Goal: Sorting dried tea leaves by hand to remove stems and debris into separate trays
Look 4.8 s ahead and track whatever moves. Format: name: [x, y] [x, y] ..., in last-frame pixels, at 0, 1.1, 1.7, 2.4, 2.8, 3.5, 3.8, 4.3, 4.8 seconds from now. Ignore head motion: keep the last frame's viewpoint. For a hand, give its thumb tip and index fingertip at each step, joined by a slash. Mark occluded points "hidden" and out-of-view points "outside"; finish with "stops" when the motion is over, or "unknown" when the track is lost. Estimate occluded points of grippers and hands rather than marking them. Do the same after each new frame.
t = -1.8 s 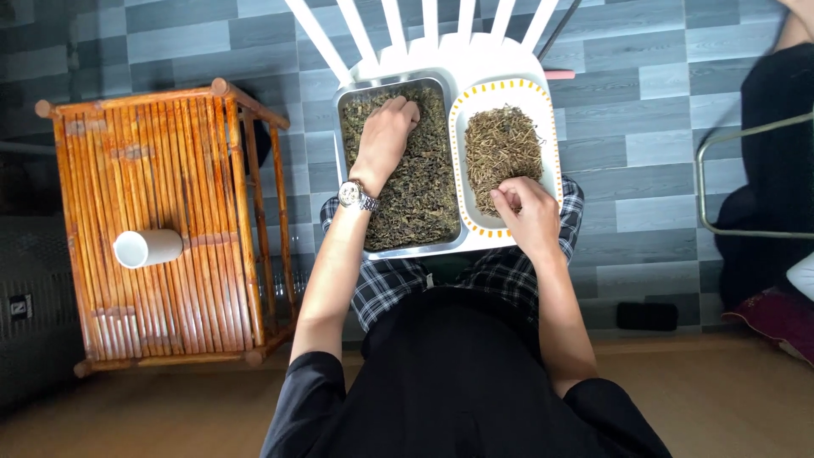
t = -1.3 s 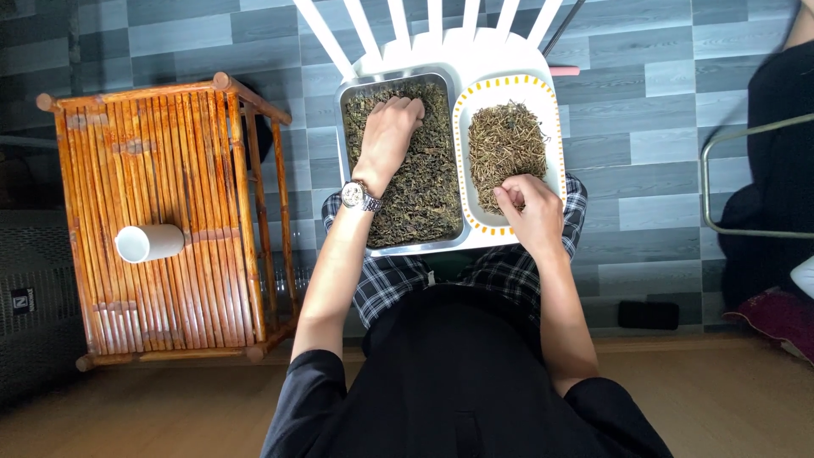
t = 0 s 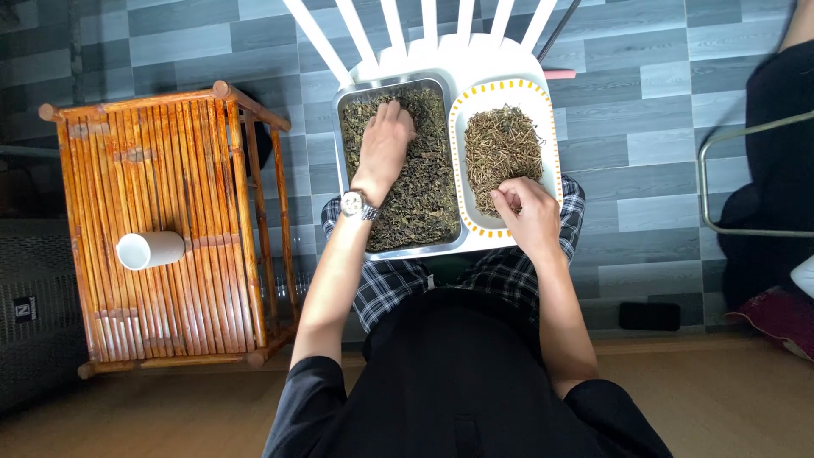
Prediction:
dried tea stem: hidden [436, 217] [502, 187] hidden hidden hidden hidden hidden hidden
left hand: [415, 139]/[406, 132] [435, 224]/[439, 224] [435, 227]/[433, 231] [426, 230]/[423, 229] [423, 231]/[420, 230] [425, 233]/[421, 230] stops
right hand: [493, 191]/[501, 196] [437, 220]/[444, 220] [503, 190]/[501, 187] [406, 128]/[412, 133] [410, 129]/[415, 133] [406, 132]/[407, 125] [407, 131]/[407, 125] [407, 132]/[409, 130] [405, 145]/[412, 145]

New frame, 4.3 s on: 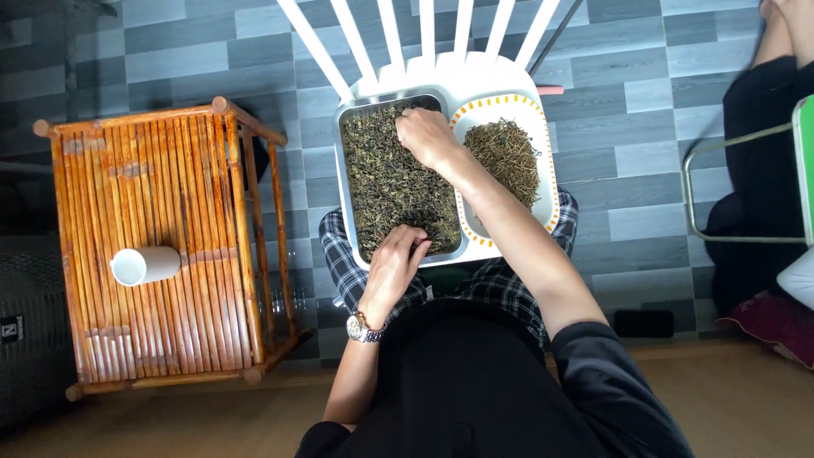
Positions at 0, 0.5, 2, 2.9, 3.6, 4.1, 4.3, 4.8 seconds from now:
dried tea stem: hidden [401, 148] [419, 223] [421, 217] hidden hidden hidden hidden
left hand: [430, 244]/[425, 240] [428, 243]/[422, 236] [418, 223]/[420, 222] [417, 219]/[419, 222] [408, 145]/[397, 136] [397, 149]/[400, 140] [392, 152]/[399, 141] [464, 190]/[472, 188]
right hand: [405, 143]/[408, 140] [405, 154]/[412, 154] [424, 224]/[426, 225] [426, 218]/[425, 218] [497, 201]/[497, 201] [499, 200]/[497, 201] [496, 199]/[498, 201] [505, 195]/[506, 197]

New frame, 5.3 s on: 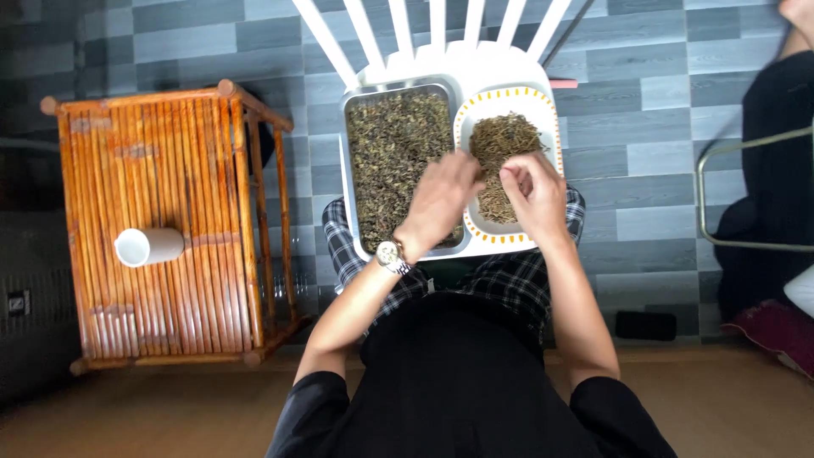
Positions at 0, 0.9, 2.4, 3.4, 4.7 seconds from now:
left hand: [486, 186]/[479, 174] [429, 192]/[404, 156] [424, 198]/[408, 164] [425, 194]/[415, 165] [415, 206]/[420, 209]
right hand: [504, 169]/[506, 168] [427, 132]/[425, 118] [479, 163]/[476, 151] [507, 199]/[504, 197] [483, 192]/[480, 185]

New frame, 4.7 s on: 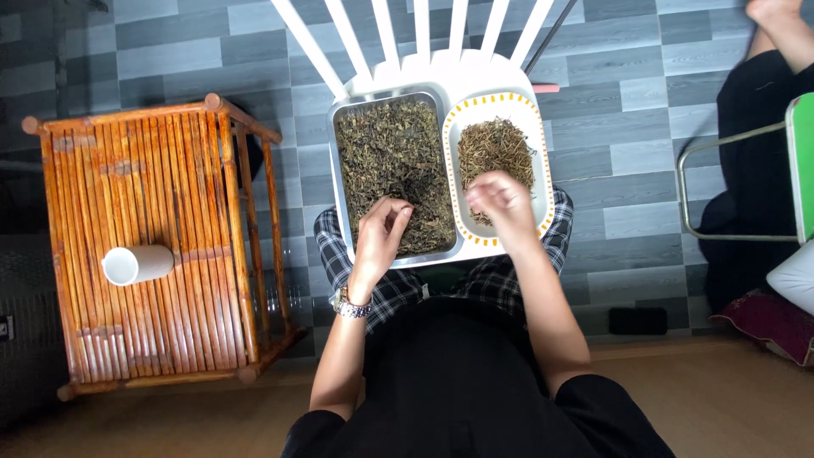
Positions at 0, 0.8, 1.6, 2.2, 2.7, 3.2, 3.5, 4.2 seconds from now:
left hand: [407, 208]/[412, 212] [407, 212]/[399, 216] [404, 141]/[402, 138] [402, 132]/[406, 131] [408, 147]/[403, 142] [411, 134]/[404, 140] [411, 140]/[405, 141] [396, 148]/[406, 139]
right hand: [473, 193]/[470, 186] [504, 191]/[509, 189] [502, 192]/[503, 193] stops

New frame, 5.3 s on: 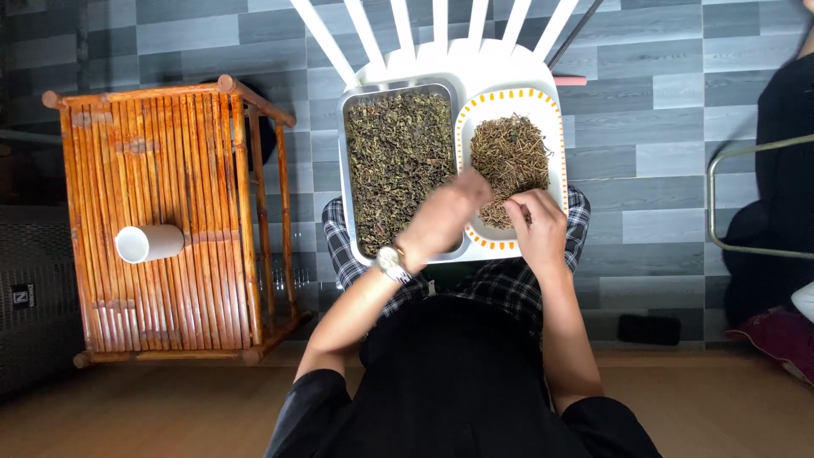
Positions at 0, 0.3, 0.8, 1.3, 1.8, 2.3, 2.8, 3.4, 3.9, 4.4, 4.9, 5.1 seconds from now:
left hand: [485, 199]/[484, 202] [433, 157]/[421, 131] [421, 142]/[421, 140] [442, 155]/[439, 146] [410, 131]/[417, 120] [438, 159]/[431, 150] [429, 148]/[426, 146] [449, 162]/[438, 148] [432, 147]/[429, 149] [426, 184]/[422, 185] [436, 220]/[442, 188] [435, 215]/[438, 190]

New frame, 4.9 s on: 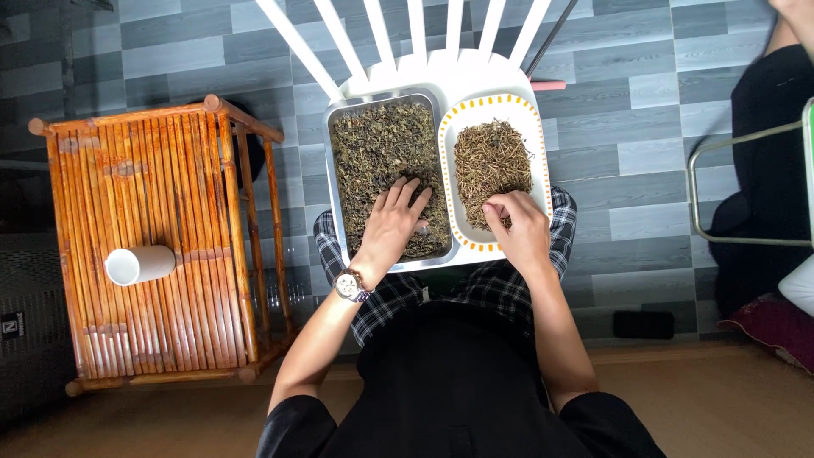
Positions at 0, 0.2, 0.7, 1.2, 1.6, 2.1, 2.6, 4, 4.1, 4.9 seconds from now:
left hand: [424, 226]/[428, 194] [423, 221]/[425, 196] [425, 219]/[428, 197] [404, 190]/[417, 178] [406, 162]/[402, 150] [407, 155]/[403, 151] [409, 151]/[404, 148] [401, 200]/[412, 187] [405, 193]/[414, 180] [393, 168]/[390, 169]

